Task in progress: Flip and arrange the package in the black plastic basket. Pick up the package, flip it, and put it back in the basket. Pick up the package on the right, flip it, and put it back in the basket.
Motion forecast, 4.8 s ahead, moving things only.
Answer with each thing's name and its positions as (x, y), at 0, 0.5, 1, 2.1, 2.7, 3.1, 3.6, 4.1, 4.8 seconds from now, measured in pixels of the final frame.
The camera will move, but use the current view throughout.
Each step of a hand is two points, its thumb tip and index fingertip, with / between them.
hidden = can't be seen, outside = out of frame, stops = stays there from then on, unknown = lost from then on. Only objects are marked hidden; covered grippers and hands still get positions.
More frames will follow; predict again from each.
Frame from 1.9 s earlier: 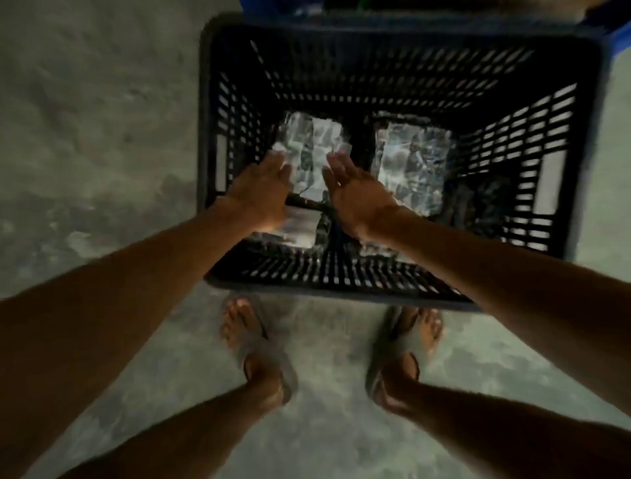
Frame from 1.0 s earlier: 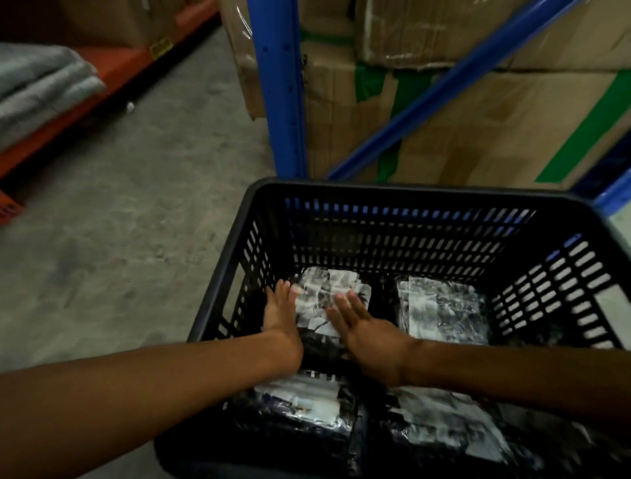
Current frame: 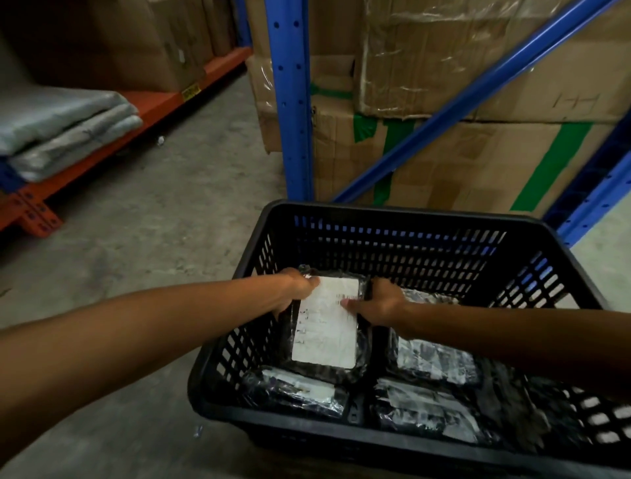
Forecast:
black wrapped package with plain white label: (327, 324) (318, 321) (310, 350) (310, 350) (310, 350) hidden hidden hidden hidden
black wrapped package with barcode label: (298, 392) (298, 392) (306, 391) (336, 308) (322, 317) (339, 309) stops
large black package with QR shipping label: (434, 346) (434, 346) (434, 346) (434, 346) (434, 346) (434, 346) (423, 320) (400, 297) (329, 291)
left hand: (320, 278)/(296, 282) (312, 299)/(305, 286) (250, 402)/(264, 387) (322, 261)/(313, 277) (318, 307)/(296, 280) (395, 352)/(411, 297) (398, 354)/(421, 300) (392, 248)/(378, 267) (315, 293)/(305, 260)
right hand: (340, 302)/(356, 297) (333, 318)/(359, 292) (325, 409)/(315, 387) (350, 300)/(354, 278) (332, 314)/(347, 294) (456, 346)/(442, 294) (464, 353)/(450, 308) (428, 273)/(417, 283) (328, 286)/(347, 280)

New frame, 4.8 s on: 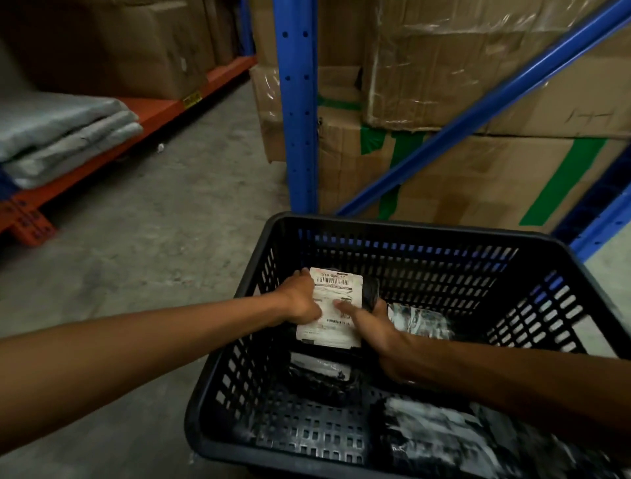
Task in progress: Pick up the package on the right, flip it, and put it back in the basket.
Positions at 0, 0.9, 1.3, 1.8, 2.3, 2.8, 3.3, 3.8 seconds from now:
small black package with creased label: (419, 324) (419, 324) (419, 324) (424, 337) (472, 319) (422, 347) stops
black taped package with QR label: (439, 438) (439, 438) (439, 438) (439, 438) (439, 438) (439, 438) (439, 438) (454, 423)
left hand: (320, 311)/(308, 275) (318, 308)/(302, 265) (424, 366)/(415, 314) (392, 372)/(400, 319) (440, 259)/(426, 282) (401, 314)/(380, 316) (417, 397)/(414, 360) (436, 426)/(421, 427)
right hand: (334, 303)/(352, 296) (345, 307)/(342, 306) (448, 374)/(448, 326) (450, 364)/(443, 323) (484, 295)/(494, 314) (424, 339)/(430, 326) (448, 392)/(443, 363) (477, 435)/(469, 428)

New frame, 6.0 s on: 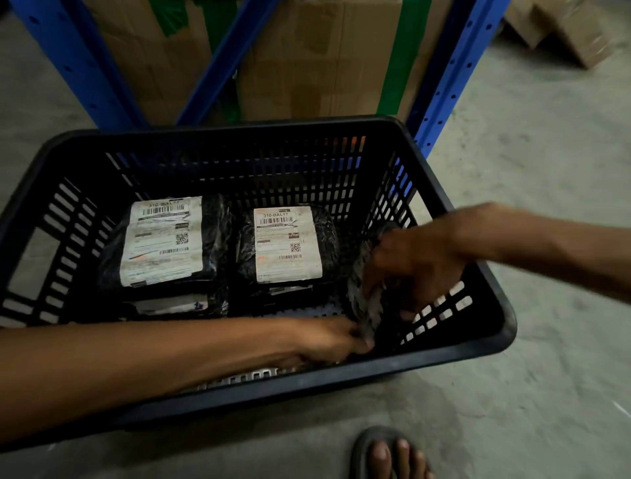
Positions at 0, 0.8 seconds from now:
dark wrapped package with white label: (375, 288) (290, 216)
left hand: (375, 345)/(379, 344) (253, 187)/(250, 210)
right hand: (408, 321)/(379, 312) (303, 200)/(301, 203)

